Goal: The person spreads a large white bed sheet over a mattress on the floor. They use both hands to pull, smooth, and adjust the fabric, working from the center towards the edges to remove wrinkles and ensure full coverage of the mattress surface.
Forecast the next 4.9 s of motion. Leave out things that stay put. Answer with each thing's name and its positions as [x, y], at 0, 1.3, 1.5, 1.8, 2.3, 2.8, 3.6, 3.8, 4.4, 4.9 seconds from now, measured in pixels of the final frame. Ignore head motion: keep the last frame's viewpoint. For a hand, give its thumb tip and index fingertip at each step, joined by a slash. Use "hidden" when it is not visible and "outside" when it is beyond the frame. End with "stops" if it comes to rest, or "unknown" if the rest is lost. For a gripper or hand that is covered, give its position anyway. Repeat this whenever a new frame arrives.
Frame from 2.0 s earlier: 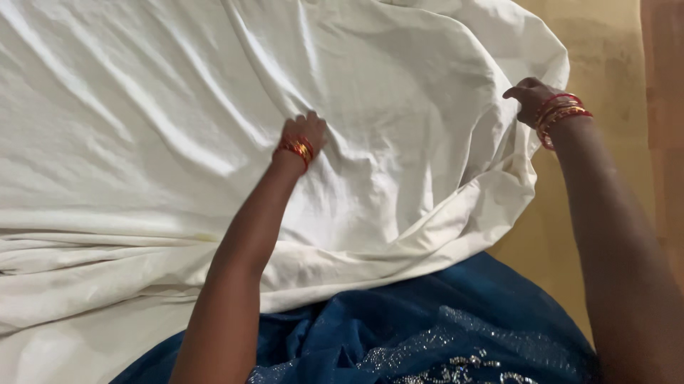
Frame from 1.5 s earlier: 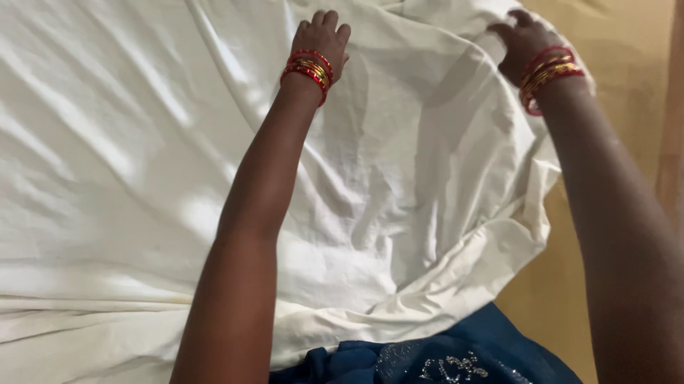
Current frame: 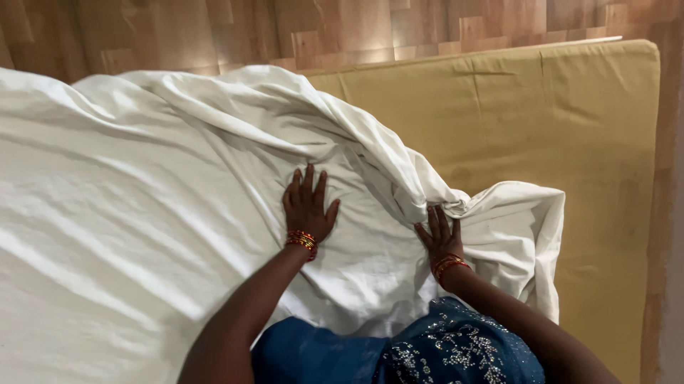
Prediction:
large white bed sheet: [214, 229] [220, 232] [220, 232] [242, 232] [280, 226] [288, 223] [372, 216] [378, 211] [333, 217] [318, 225]
left hand: [337, 200]/[322, 170] [342, 204]/[332, 177] [341, 211]/[329, 180] [367, 203]/[356, 193] [425, 205]/[431, 168] [421, 202]/[418, 196] [578, 110]/[612, 79] [622, 130]/[661, 58] [498, 234]/[489, 205] [533, 233]/[520, 208]
right hand: [435, 246]/[417, 221] [438, 252]/[417, 223] [438, 255]/[421, 228] [467, 244]/[455, 238] [530, 236]/[530, 210] [529, 238]/[524, 220] [644, 221]/[650, 198] [641, 221]/[647, 198] [555, 236]/[553, 224] [503, 261]/[501, 251]

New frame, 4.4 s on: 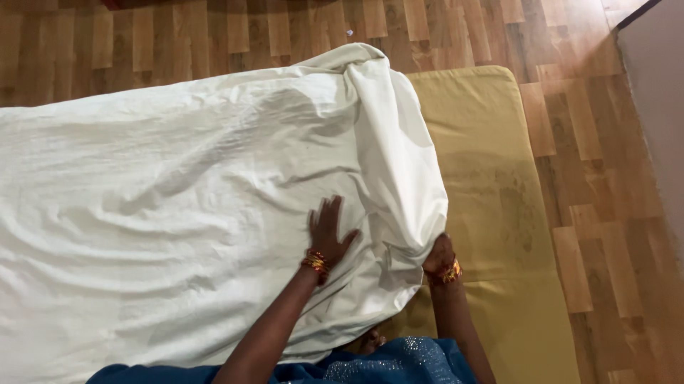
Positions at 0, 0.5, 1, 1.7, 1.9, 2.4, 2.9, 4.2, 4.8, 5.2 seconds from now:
large white bed sheet: [208, 213] [198, 223] [187, 229] [178, 228] [171, 228] [188, 223] [207, 218] [269, 196] [262, 199] [264, 201]
left hand: [358, 231]/[339, 198] [364, 217]/[358, 196] [408, 196]/[425, 173] [399, 277]/[413, 267] [402, 288]/[413, 278] [351, 211]/[352, 202] [377, 233]/[350, 196] [479, 198]/[482, 180] [327, 155]/[310, 135] [340, 157]/[322, 135]
right hand: [409, 231]/[410, 221] [362, 259]/[362, 250] [426, 236]/[424, 221] [376, 167]/[381, 154] [368, 147]/[358, 134] [418, 132]/[407, 102] [441, 170]/[440, 141] [517, 161]/[513, 143] [484, 135]/[478, 112] [473, 117]/[464, 107]

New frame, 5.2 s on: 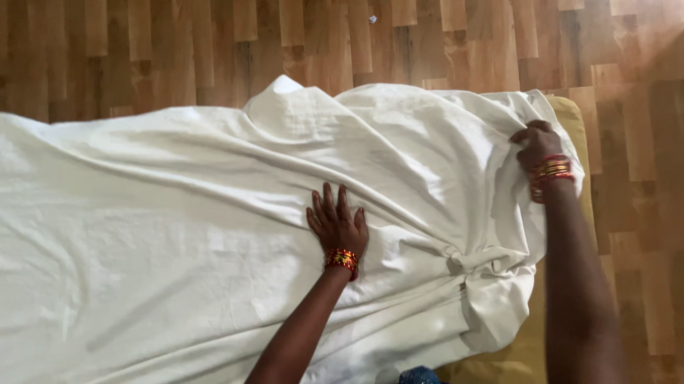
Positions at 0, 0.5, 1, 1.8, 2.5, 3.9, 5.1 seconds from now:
large white bed sheet: [273, 235] [283, 227] [282, 225] [266, 255] [333, 243] [264, 261] [300, 257]
left hand: [361, 210]/[340, 185] [366, 206]/[349, 180] [369, 208]/[351, 184] [373, 339]/[398, 309] [483, 360]/[512, 342] [332, 308]/[333, 296] [288, 311]/[276, 290]
right hand: [524, 154]/[513, 140] [590, 123]/[609, 95] [550, 275]/[574, 264] [551, 274]/[570, 246] outside [524, 323]/[559, 290] [511, 363]/[520, 334]

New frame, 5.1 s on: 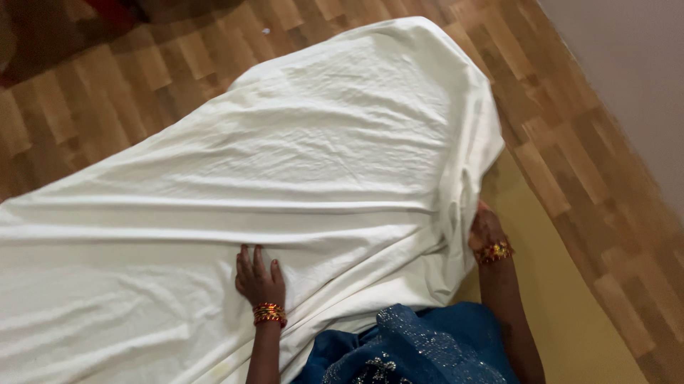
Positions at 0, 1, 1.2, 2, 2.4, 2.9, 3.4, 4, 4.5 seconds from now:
large white bed sheet: [267, 213] [300, 183] [295, 182] [292, 184] [293, 187] [298, 185] [310, 191] stops
left hand: [274, 260]/[257, 245] [332, 257]/[328, 238] [363, 266]/[363, 245] [363, 263]/[364, 243] [365, 265]/[364, 244] [366, 265]/[364, 244] [365, 256]/[361, 232] [376, 256]/[374, 233] [376, 255]/[375, 232]
right hand: [460, 216]/[457, 193] [529, 215]/[535, 193] [523, 196]/[540, 184] [502, 223]/[510, 211] [472, 251]/[485, 238] [458, 257]/[469, 242] [594, 252]/[616, 239] [523, 220]/[535, 205] [615, 219]/[610, 219]

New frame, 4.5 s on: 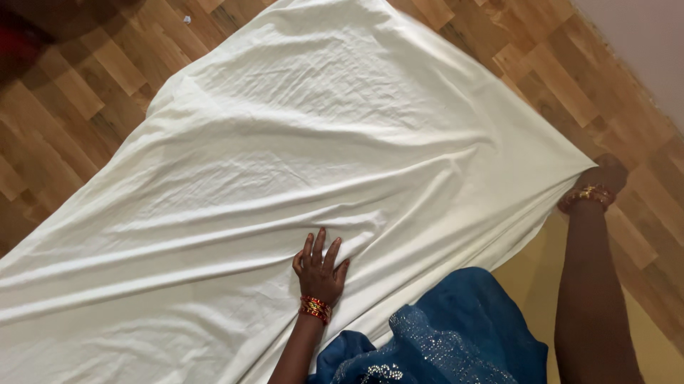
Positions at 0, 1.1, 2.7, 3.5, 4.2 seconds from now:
large white bed sheet: [273, 197] [265, 207] [275, 202] [268, 200] [252, 232]
left hand: [346, 262]/[339, 240] [346, 256]/[348, 245] [376, 267]/[364, 227] [376, 267]/[364, 228] [369, 269]/[361, 237]
right hand: [596, 163]/[590, 163] [471, 153]/[471, 156] [475, 156]/[473, 125] [374, 179]/[337, 156] [358, 243]/[354, 218]

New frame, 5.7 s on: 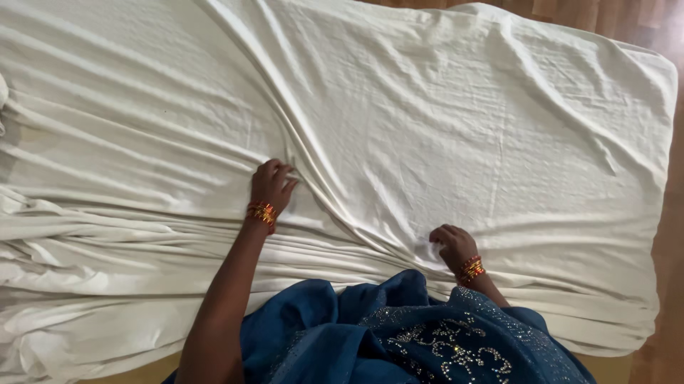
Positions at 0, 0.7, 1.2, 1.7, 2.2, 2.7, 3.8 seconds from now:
large white bed sheet: [315, 176] [340, 166] [363, 168] [378, 163] [389, 151] [402, 138] hidden
left hand: [297, 181]/[292, 168] [372, 183]/[372, 174] [402, 132]/[403, 120] [418, 76]/[419, 60] unknown
right hand: [437, 236]/[432, 240] [451, 212]/[433, 189] [461, 194]/[455, 151] [468, 192]/[455, 150] stops

